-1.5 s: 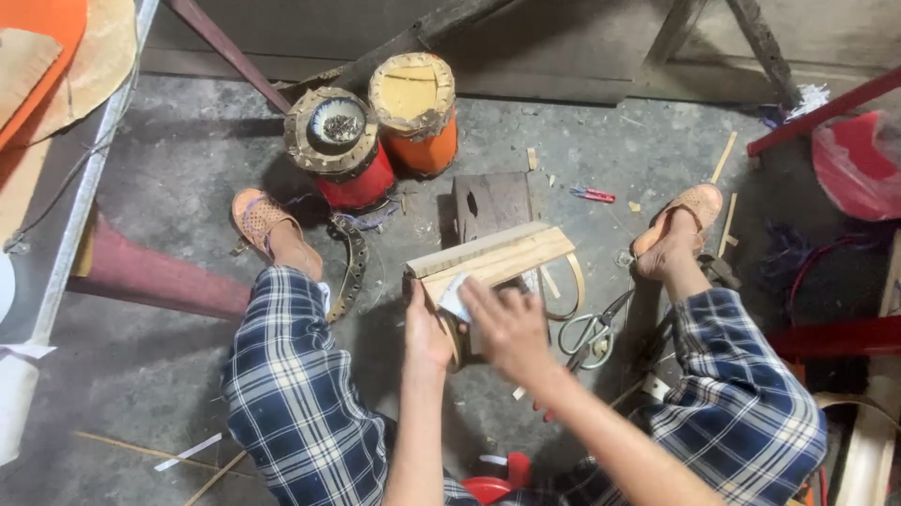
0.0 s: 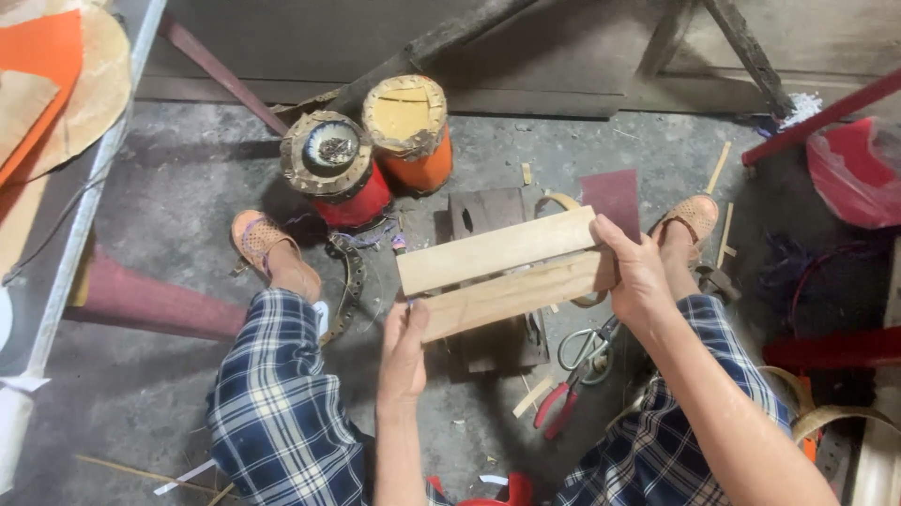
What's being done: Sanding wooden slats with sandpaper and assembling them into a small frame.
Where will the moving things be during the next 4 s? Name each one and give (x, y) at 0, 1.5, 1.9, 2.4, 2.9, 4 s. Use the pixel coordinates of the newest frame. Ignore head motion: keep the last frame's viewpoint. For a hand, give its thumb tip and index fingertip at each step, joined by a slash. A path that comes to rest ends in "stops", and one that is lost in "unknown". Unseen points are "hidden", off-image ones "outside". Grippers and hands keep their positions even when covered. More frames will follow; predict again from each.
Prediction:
wooden slat frame with bamboo hoops: (504, 274) (515, 287) (516, 288) (521, 296) (507, 302) (516, 280)
maroon sandpaper with white backing: (610, 204) (636, 199) (629, 198) (602, 211) (559, 230) (628, 190)
left hand: (426, 299)/(426, 291) (410, 306)/(428, 278) (403, 305)/(433, 280) (431, 320)/(442, 270) (439, 332)/(447, 281) (437, 310)/(438, 291)
right hand: (597, 217)/(601, 224) (623, 237)/(624, 212) (622, 229)/(617, 216) (603, 231)/(600, 232) (562, 245)/(553, 253) (610, 215)/(613, 220)

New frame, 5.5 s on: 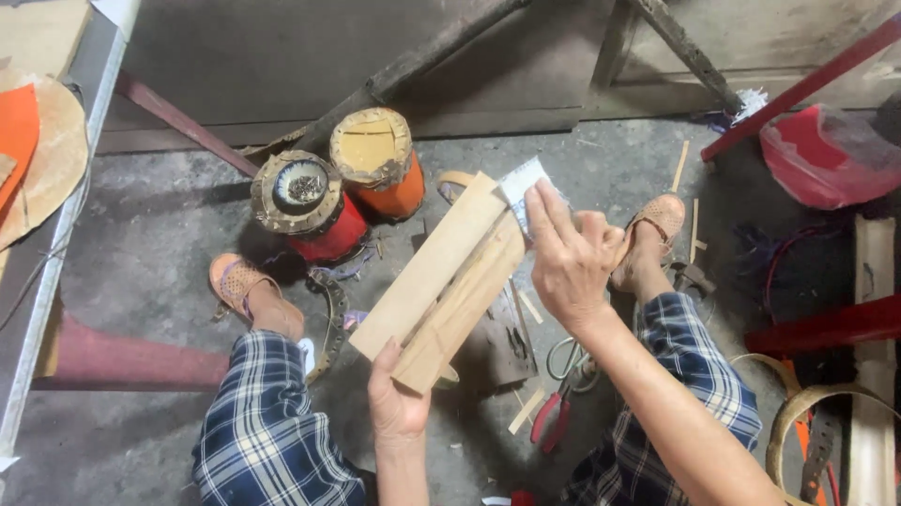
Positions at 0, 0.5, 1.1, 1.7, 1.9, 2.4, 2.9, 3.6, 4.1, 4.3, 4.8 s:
maroon sandpaper with white backing: (529, 194) (521, 193) (516, 203) (482, 259) (503, 224) (534, 199) (504, 221) (528, 209) (506, 228) (491, 256) (533, 208)
right hand: (545, 221)/(536, 184) (534, 217)/(532, 183) (517, 240)/(515, 205) (496, 275)/(489, 249) (534, 256)/(511, 223) (547, 233)/(539, 195) (543, 245)/(514, 218) (542, 244)/(529, 213) (530, 257)/(513, 234) (514, 285)/(494, 263) (548, 244)/(531, 215)

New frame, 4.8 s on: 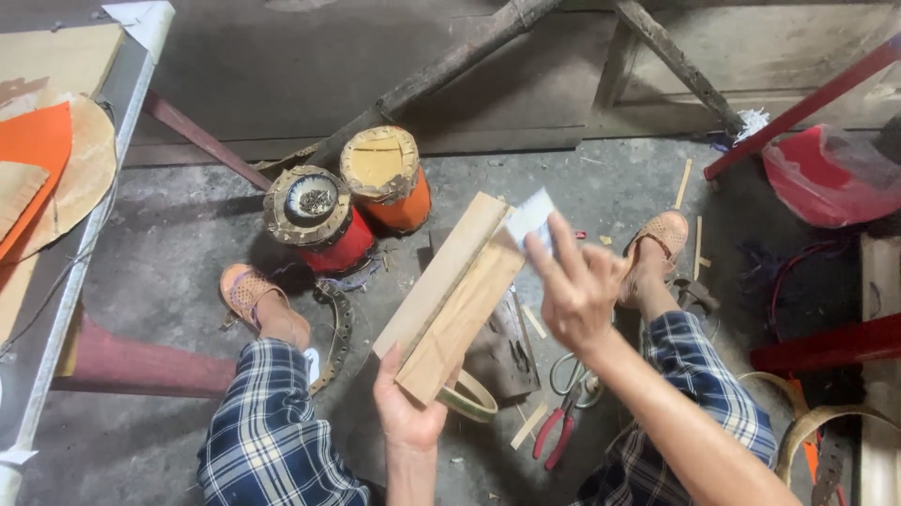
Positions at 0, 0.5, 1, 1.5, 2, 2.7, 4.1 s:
maroon sandpaper with white backing: (534, 221) (514, 233) (490, 267) (517, 233) (554, 202) (473, 264) (479, 261)
left hand: (397, 349)/(419, 329) (397, 353)/(423, 333) (398, 351)/(421, 330) (397, 350)/(422, 329) (393, 350)/(412, 330) (410, 357)/(417, 329) (414, 358)/(420, 328)
right hand: (549, 255)/(532, 228) (533, 262)/(519, 238) (494, 294)/(489, 275) (530, 267)/(520, 241) (567, 234)/(565, 200) (489, 288)/(479, 266) (502, 285)/(482, 264)

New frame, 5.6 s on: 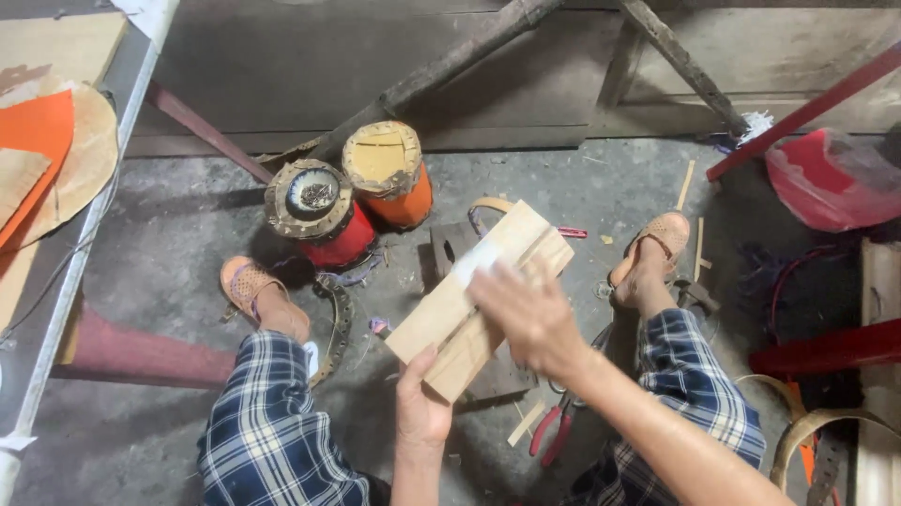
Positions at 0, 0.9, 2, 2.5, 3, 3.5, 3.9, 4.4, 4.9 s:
wooden slat frame with bamboo hoops: (476, 298) (483, 301) (459, 294) (459, 295) (449, 295) stops
maroon sandpaper with white backing: (480, 264) (452, 274) (448, 282) (547, 196) (488, 229) (476, 249) (441, 281) (493, 217) (500, 211)
left hand: (430, 355)/(429, 323) (449, 360)/(439, 327) (408, 350)/(414, 326) (400, 350)/(417, 326) (391, 348)/(414, 319) (388, 345)/(410, 318) (390, 344)/(413, 320) stops
right hand: (485, 305)/(472, 285) (474, 309)/(454, 290) (475, 311)/(449, 296) (577, 221)/(553, 192) (505, 254)/(493, 228) (492, 286)/(475, 263) (460, 304)/(446, 288) (516, 247)/(496, 221) (508, 233)/(506, 210)

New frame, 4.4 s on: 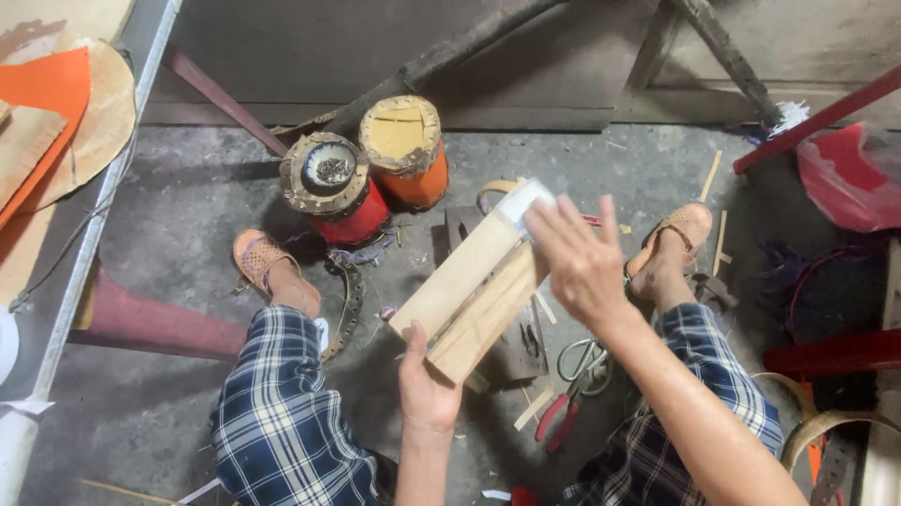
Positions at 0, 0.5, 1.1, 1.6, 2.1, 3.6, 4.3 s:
maroon sandpaper with white backing: (528, 205) (536, 199) (609, 173) (483, 250) (507, 233) (625, 209) (531, 240)
left hand: (414, 330)/(437, 306) (416, 327)/(440, 304) (407, 324)/(437, 296) (395, 323)/(425, 298) (399, 325)/(433, 298) (403, 323)/(434, 296) (432, 335)/(449, 306)
right hand: (549, 238)/(530, 210) (543, 223)/(542, 199) (631, 209)/(617, 174) (504, 271)/(496, 248) (537, 252)/(523, 225) (644, 231)/(646, 213) (527, 258)/(524, 249)

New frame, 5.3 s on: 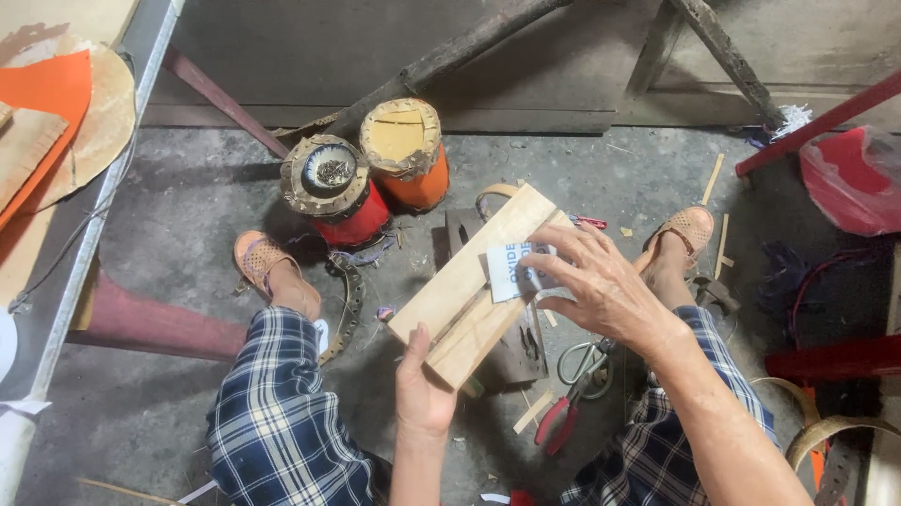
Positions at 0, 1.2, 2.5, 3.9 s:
maroon sandpaper with white backing: (521, 270) (488, 295) (526, 221) (498, 250)
left hand: (420, 333)/(438, 311) (409, 331)/(435, 309) (406, 336)/(434, 309) (400, 337)/(428, 305)
right hand: (543, 308)/(523, 263) (504, 305)/(483, 282) (540, 230)/(533, 203) (517, 254)/(505, 227)

